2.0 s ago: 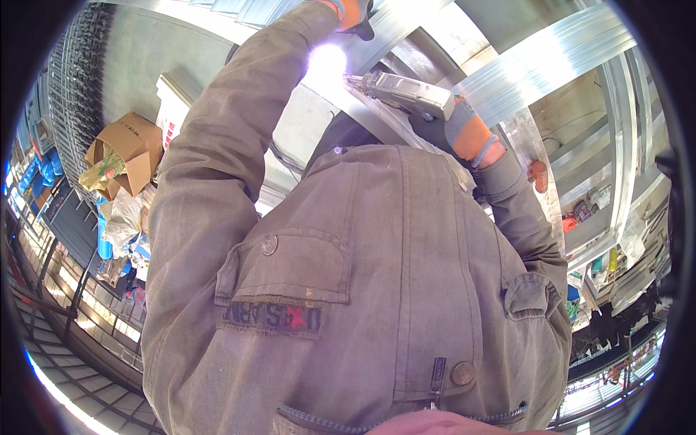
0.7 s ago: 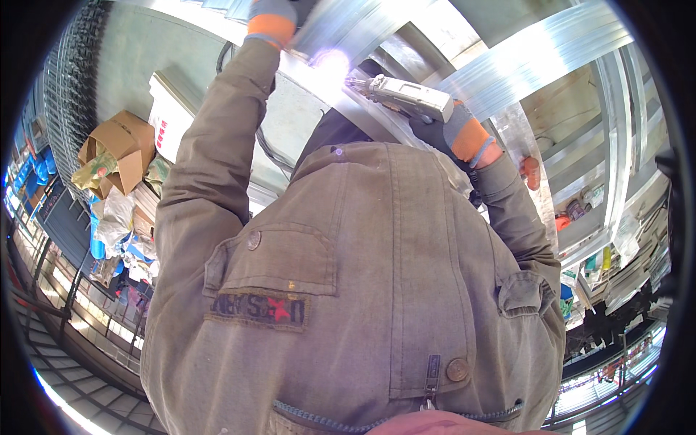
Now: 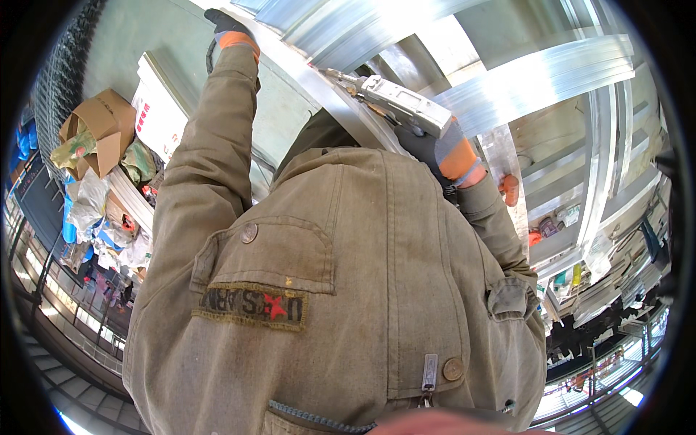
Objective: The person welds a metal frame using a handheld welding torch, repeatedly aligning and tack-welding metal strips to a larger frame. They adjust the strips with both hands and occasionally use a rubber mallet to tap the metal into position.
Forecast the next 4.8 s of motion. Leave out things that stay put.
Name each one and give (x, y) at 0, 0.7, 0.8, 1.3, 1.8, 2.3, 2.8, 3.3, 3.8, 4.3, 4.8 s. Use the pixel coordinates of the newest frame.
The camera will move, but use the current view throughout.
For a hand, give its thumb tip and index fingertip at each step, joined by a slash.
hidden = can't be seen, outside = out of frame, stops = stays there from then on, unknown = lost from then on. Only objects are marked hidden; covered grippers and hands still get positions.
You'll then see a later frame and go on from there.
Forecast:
handheld welding torch: (407, 104) (399, 96) (399, 95) (398, 94) (399, 94) (399, 95) (398, 93) (423, 100) (518, 219) (521, 231) (515, 211)
stack of ribbed metal strips: (538, 79) (538, 79) (538, 79) (538, 79) (538, 79) (538, 79) (538, 79) (538, 79) (538, 79) (541, 102) (551, 92)
left hand: (211, 12)/(230, 23) (217, 6)/(239, 21) (222, 2)/(246, 17) (217, 2)/(238, 12) (213, 3)/(252, 19) (214, 3)/(238, 14) (216, 4)/(244, 17) (215, 6)/(232, 25) (353, 20)/outside (454, 119)/(449, 48) (458, 117)/(458, 49)
right hand: (400, 132)/(397, 108) (396, 121)/(392, 102) (396, 120)/(391, 103) (396, 121)/(390, 100) (395, 119)/(391, 96) (395, 119)/(393, 98) (393, 117)/(388, 93) (414, 129)/(415, 106) (497, 220)/(513, 211) (511, 224)/(517, 234) (500, 212)/(510, 220)

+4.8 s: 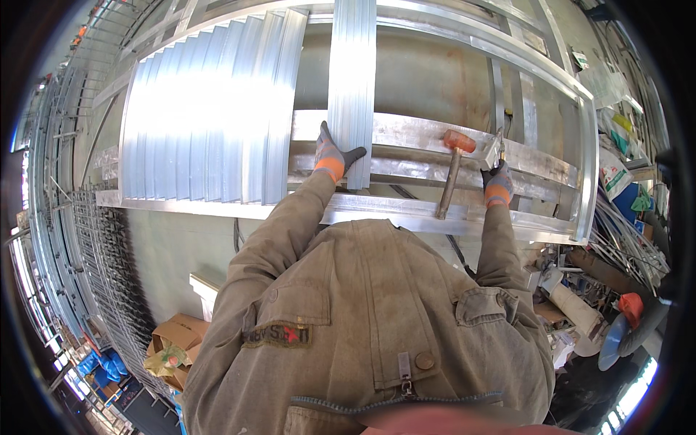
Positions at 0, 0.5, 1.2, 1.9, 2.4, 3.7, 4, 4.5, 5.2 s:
stack of ribbed metal strips: (353, 76) (353, 76) (429, 80) (425, 97) stops
long metal strip: hidden hidden hidden (371, 75) (331, 86) (309, 103) (309, 103) (309, 103) (313, 122)
left hand: (362, 153)/(321, 124) (352, 144)/(327, 130) (414, 157)/(394, 132) (343, 129)/(353, 136) (319, 166)/(330, 163) (300, 175)/(298, 166) (299, 175)/(297, 166) (299, 174)/(297, 166) (307, 175)/(304, 172)
right hand: (484, 167)/(499, 162) (389, 157)/(401, 146) (425, 156)/(431, 156) (394, 164)/(398, 153) (335, 134)/(329, 145) (315, 158)/(316, 159) (316, 157)/(318, 156) (315, 157)/(316, 160) (317, 194)/(325, 194)

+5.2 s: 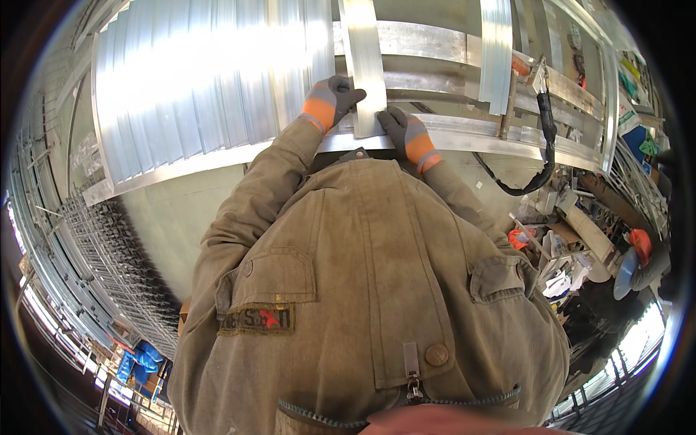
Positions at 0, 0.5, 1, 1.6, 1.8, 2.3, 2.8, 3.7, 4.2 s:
orange rubber mallet: (515, 82) (515, 82) (515, 82) (515, 82) (515, 82) (515, 82) (515, 82) (516, 78) outside
long metal strip: (362, 33) (360, 40) (352, 44) (352, 51) (354, 56) (355, 58) (352, 51) (348, 11) (347, 7)
left hand: (363, 94)/(353, 92) (358, 95)/(345, 98) (349, 94)/(335, 93) (346, 98)/(330, 99) (348, 99)/(334, 103) (351, 99)/(333, 96) (348, 96)/(334, 97) (347, 92)/(328, 88) (347, 94)/(327, 92)
right hand: (380, 115)/(382, 114) (374, 113)/(376, 115) (365, 114)/(376, 119) (362, 116)/(374, 122) (363, 115)/(373, 121) (364, 115)/(373, 122) (365, 112)/(375, 116) (512, 105)/(509, 105) (504, 11)/(503, 6)

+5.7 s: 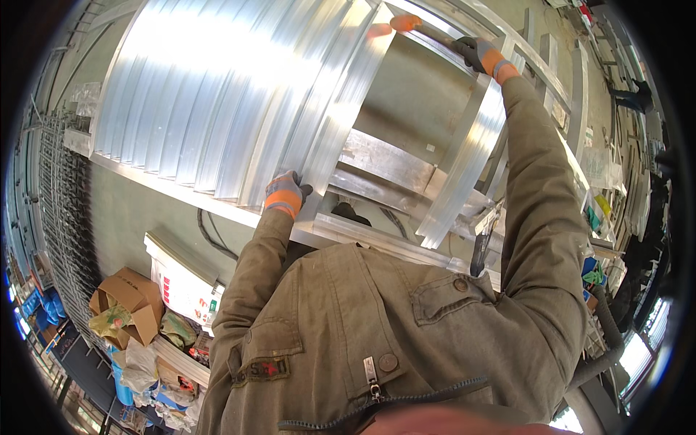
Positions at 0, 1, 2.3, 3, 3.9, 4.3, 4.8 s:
handheld welding torch: (486, 221) (486, 221) (486, 221) (486, 221) (510, 248) (471, 231) (380, 223)
orange rubber mallet: (421, 29) (416, 59) (521, 221) (509, 230) stops
long metal strip: (348, 103) (345, 107) (327, 127) (317, 143) (316, 153) (318, 156) (320, 158)
left hand: (309, 190)/(295, 183) (308, 187)/(295, 178) (306, 183)/(288, 175) (301, 184)/(279, 173) (302, 188)/(278, 172) (304, 188)/(282, 177) (306, 192)/(288, 185)
right hand: (452, 43)/(457, 50) (412, 66)/(403, 62) (497, 246)/(505, 242) (488, 247)/(498, 242) (497, 247)/(504, 250) (461, 254)/(462, 243) (383, 246)/(376, 232)

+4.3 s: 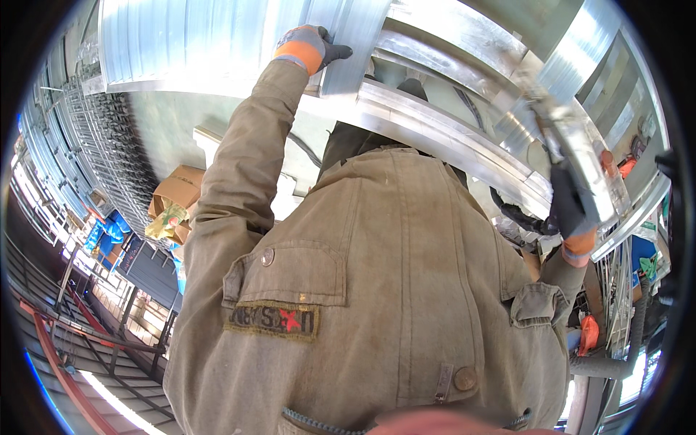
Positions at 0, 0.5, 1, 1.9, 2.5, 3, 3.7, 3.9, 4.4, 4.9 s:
handheld welding torch: (576, 152) (445, 98) (431, 70) (425, 65) (422, 73) (426, 84) (462, 42) (467, 37) (455, 45) (455, 45)
long metal strip: (365, 16) (367, 18) (373, 20) (375, 22) (373, 23) (374, 3) (380, 2) (384, 4) (375, 10) (372, 17)
left hand: (348, 53)/(320, 43) (350, 58)/(328, 52) (353, 62)/(330, 56) (355, 62)/(332, 59) (357, 59)/(335, 53) (354, 50)/(334, 56) (358, 50)/(342, 57) (363, 49)/(339, 62) (354, 48)/(333, 59) (350, 46)/(328, 58)
right hand: (554, 178)/(558, 162) (447, 136)/(440, 113) (439, 108)/(429, 88) (433, 100)/(423, 82) (431, 106)/(421, 86) (444, 120)/(435, 99) (472, 81)/(493, 47) (466, 73)/(492, 48) (574, 145)/(593, 155) (577, 169)/(585, 177)

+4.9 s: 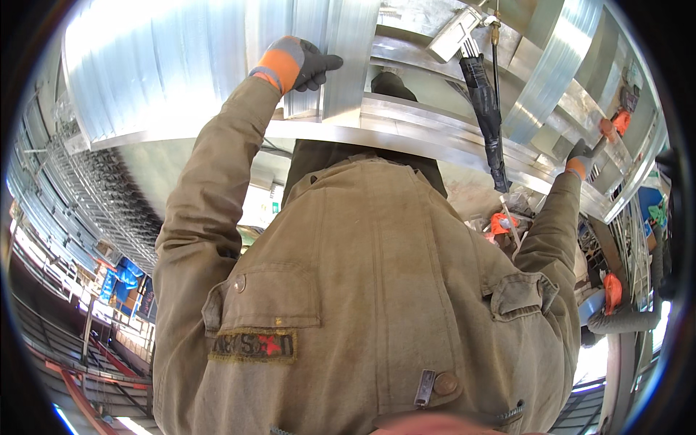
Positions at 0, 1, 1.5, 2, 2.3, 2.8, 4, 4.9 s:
orange rubber mallet: (604, 135) (611, 141) (294, 149) (287, 140) (295, 135) (307, 134) (330, 102) (537, 27)
long metal strip: (356, 24) (353, 36) (357, 41) (367, 42) (367, 39) (366, 38) outside outside
left hand: (338, 59)/(317, 76) (340, 69)/(322, 79) (345, 70)/(330, 81) (351, 72)/(335, 88) (350, 72)/(333, 89) (348, 73)/(333, 90) (340, 67)/(339, 75) (342, 70)/(322, 84)
right hand: (577, 138)/(586, 144) (587, 153)/(586, 154) (339, 189)/(336, 172) (323, 181)/(324, 170) (325, 176)/(330, 169) (332, 175)/(340, 168) (371, 168)/(366, 140) (496, 85)/(497, 72)

